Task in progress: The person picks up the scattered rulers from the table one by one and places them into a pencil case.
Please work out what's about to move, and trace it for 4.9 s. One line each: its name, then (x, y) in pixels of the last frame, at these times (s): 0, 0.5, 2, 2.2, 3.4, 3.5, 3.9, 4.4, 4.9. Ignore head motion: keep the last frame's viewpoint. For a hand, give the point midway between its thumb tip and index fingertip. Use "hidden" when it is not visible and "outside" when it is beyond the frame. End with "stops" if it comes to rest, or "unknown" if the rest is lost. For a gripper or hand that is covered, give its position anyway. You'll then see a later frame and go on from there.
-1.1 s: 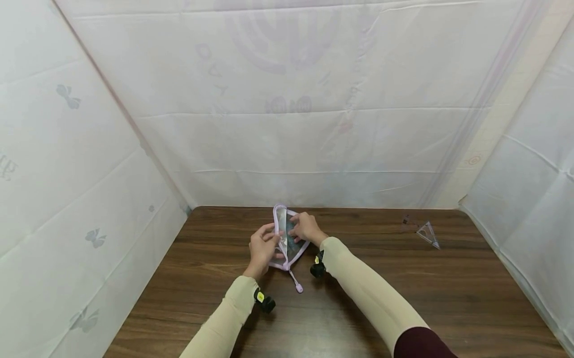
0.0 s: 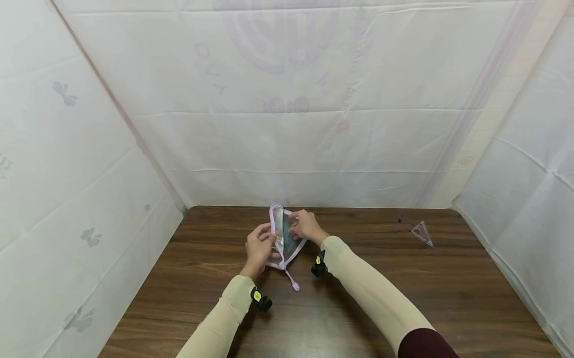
right hand: (281, 225) (283, 224) (322, 216) (327, 215) (359, 213) (361, 213) (370, 211) (380, 214) (388, 217)

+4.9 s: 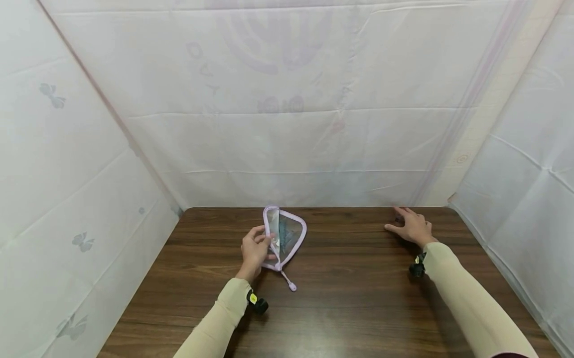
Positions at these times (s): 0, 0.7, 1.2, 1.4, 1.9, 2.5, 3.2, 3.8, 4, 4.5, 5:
purple transparent triangle ruler: (398, 220) (398, 220) (397, 220) (397, 221) (396, 225) (397, 223) (394, 221) (389, 220) (385, 220) (377, 220) (370, 220)
right hand: (384, 217) (387, 220) (387, 223) (390, 225) (392, 227) (393, 221) (393, 216) (388, 215) (384, 214) (376, 214) (369, 213)

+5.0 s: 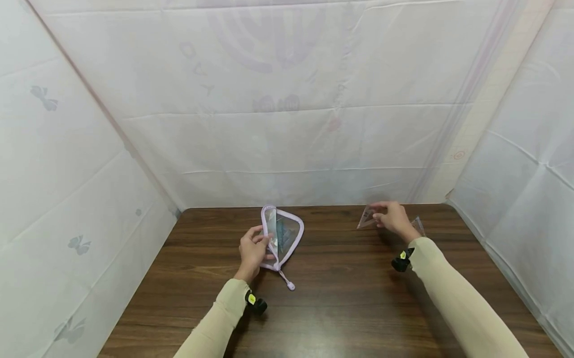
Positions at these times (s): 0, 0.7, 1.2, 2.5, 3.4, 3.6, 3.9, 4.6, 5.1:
purple transparent triangle ruler: (368, 218) (352, 217) (338, 217) (300, 223) (283, 228) (282, 229) (282, 231) stops
right hand: (367, 211) (349, 212) (333, 212) (296, 219) (279, 226) stops

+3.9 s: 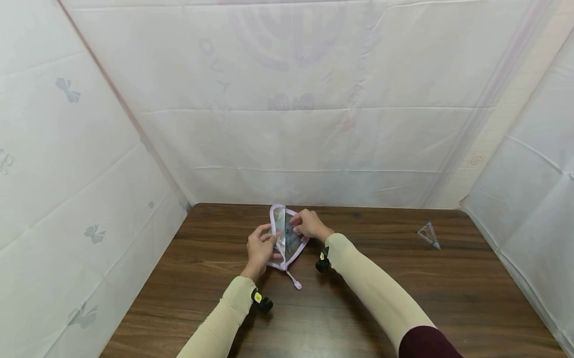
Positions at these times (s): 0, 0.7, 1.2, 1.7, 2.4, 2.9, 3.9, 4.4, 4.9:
right hand: (285, 227) (283, 228) (284, 226) (287, 224) (311, 222) (330, 220) (379, 220) (399, 221) (411, 223)

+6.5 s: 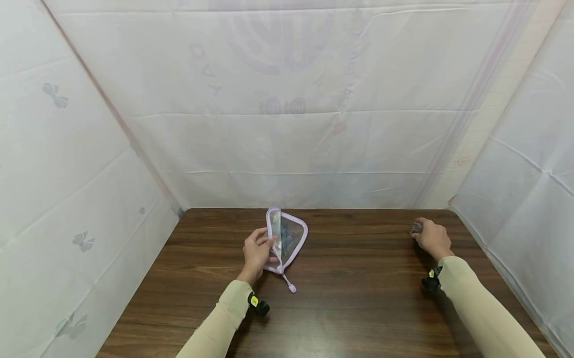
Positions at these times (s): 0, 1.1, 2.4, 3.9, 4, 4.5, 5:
clear pale-edged triangle ruler: (418, 231) (419, 229) (419, 230) (408, 218) (407, 218) (401, 217) (392, 215)
right hand: (410, 228) (412, 228) (417, 228) (404, 212) (403, 212) (397, 211) (388, 210)

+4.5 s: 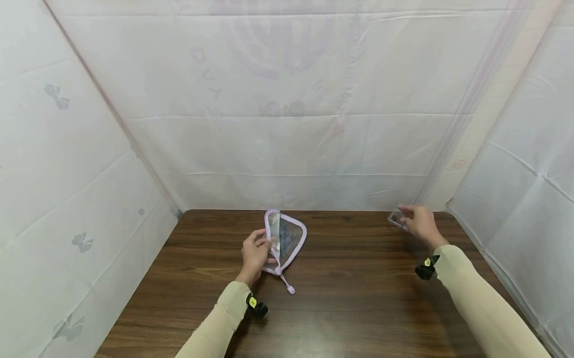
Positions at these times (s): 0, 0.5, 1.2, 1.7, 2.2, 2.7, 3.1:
clear pale-edged triangle ruler: (399, 219) (390, 217) (369, 220) (356, 220) (342, 220) (331, 221) (324, 222)
right hand: (395, 213) (386, 212) (364, 213) (350, 214) (335, 214) (324, 215) (316, 216)

